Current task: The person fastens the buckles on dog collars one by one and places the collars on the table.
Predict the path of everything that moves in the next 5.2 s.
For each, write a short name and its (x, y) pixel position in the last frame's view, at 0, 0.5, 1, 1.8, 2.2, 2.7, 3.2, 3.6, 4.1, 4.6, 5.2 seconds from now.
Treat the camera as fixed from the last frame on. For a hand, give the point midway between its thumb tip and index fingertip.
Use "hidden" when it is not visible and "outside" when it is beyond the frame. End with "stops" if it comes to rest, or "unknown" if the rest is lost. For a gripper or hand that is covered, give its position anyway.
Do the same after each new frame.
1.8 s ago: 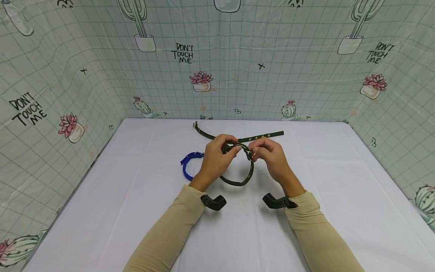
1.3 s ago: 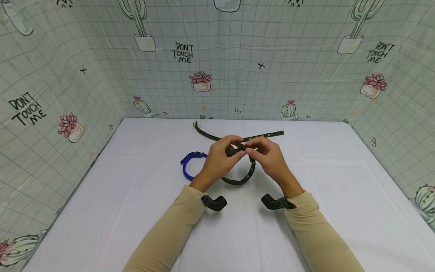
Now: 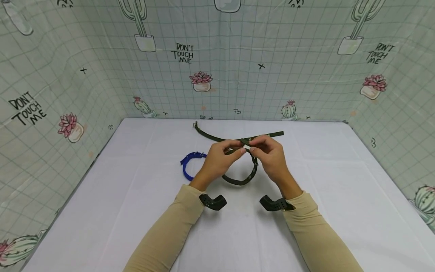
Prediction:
dark green dog collar: (240, 165) (240, 164) (239, 164) (238, 163) (236, 163) (236, 164) (239, 170) (240, 170) (243, 169) (244, 169) (244, 173)
left hand: (246, 147) (247, 148) (247, 149) (248, 148) (241, 144) (235, 143) (235, 151) (234, 157) (235, 157) (235, 159) (233, 162)
right hand: (251, 145) (253, 147) (251, 146) (249, 147) (245, 145) (243, 146) (244, 153) (248, 155) (252, 155) (254, 155) (252, 160)

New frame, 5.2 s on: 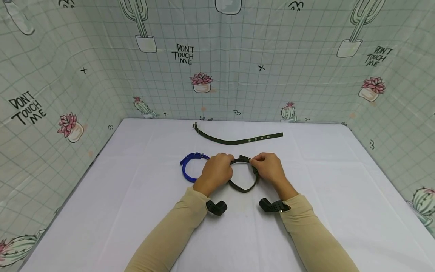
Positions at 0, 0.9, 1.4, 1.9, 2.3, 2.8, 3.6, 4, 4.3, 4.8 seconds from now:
dark green dog collar with metal eyelets: (234, 143) (234, 143) (234, 143) (234, 143) (234, 146) (235, 150) (238, 151) (240, 152) (239, 154) (239, 157)
left hand: (233, 162) (226, 148) (222, 143) (225, 143) (224, 143) (222, 147) (225, 147) (226, 137) (220, 134) (213, 130)
right hand: (252, 161) (255, 158) (257, 155) (258, 141) (253, 140) (253, 146) (258, 144) stops

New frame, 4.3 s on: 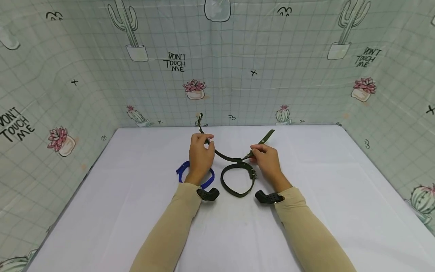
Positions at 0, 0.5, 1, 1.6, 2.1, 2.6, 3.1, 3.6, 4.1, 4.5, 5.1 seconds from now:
dark green dog collar with metal eyelets: (235, 159) (234, 162) (236, 164) (238, 162) (238, 167) (240, 176) (239, 180) (238, 184) (236, 183) (236, 178) (234, 176)
left hand: (215, 139) (208, 136) (207, 138) (200, 136) (201, 133) (207, 134) (208, 134) (216, 136) (224, 139) stops
right hand: (253, 148) (254, 147) (262, 147) (280, 142) (274, 144) (270, 147) (265, 149) (261, 151) (254, 153) (250, 157) (244, 157)

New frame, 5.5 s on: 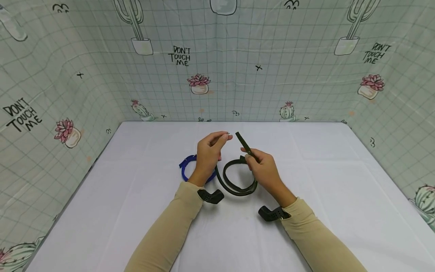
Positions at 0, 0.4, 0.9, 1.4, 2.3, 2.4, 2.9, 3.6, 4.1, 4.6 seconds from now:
left hand: (229, 134) (231, 134) (235, 137) (237, 139) (243, 147) (242, 147) (244, 147) (241, 147) (236, 140) (231, 135)

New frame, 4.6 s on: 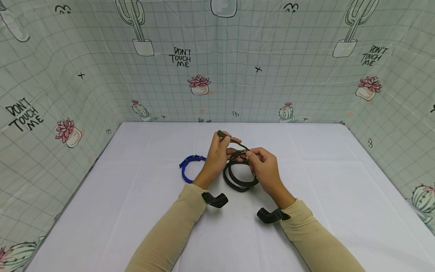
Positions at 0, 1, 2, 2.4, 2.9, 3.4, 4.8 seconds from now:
dark green dog collar with metal eyelets: (243, 166) (245, 164) (245, 164) (246, 163) (246, 163) (245, 163) (248, 157)
left hand: (231, 136) (246, 149) (246, 150) (246, 151) (246, 149) stops

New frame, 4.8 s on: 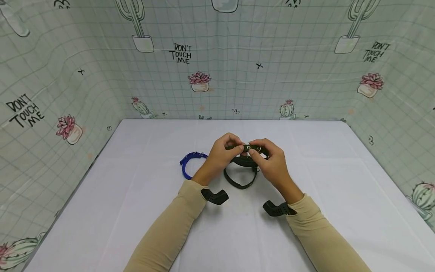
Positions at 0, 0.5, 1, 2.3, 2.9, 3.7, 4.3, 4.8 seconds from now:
dark green dog collar with metal eyelets: (248, 155) (250, 153) (249, 153) (248, 158) (246, 162) stops
left hand: (244, 146) (248, 147) (246, 145) (249, 146) (250, 147) (251, 148) (253, 152) (253, 155)
right hand: (251, 147) (255, 145) (257, 145) (257, 147) (257, 141) (258, 150) (249, 147) (248, 149)

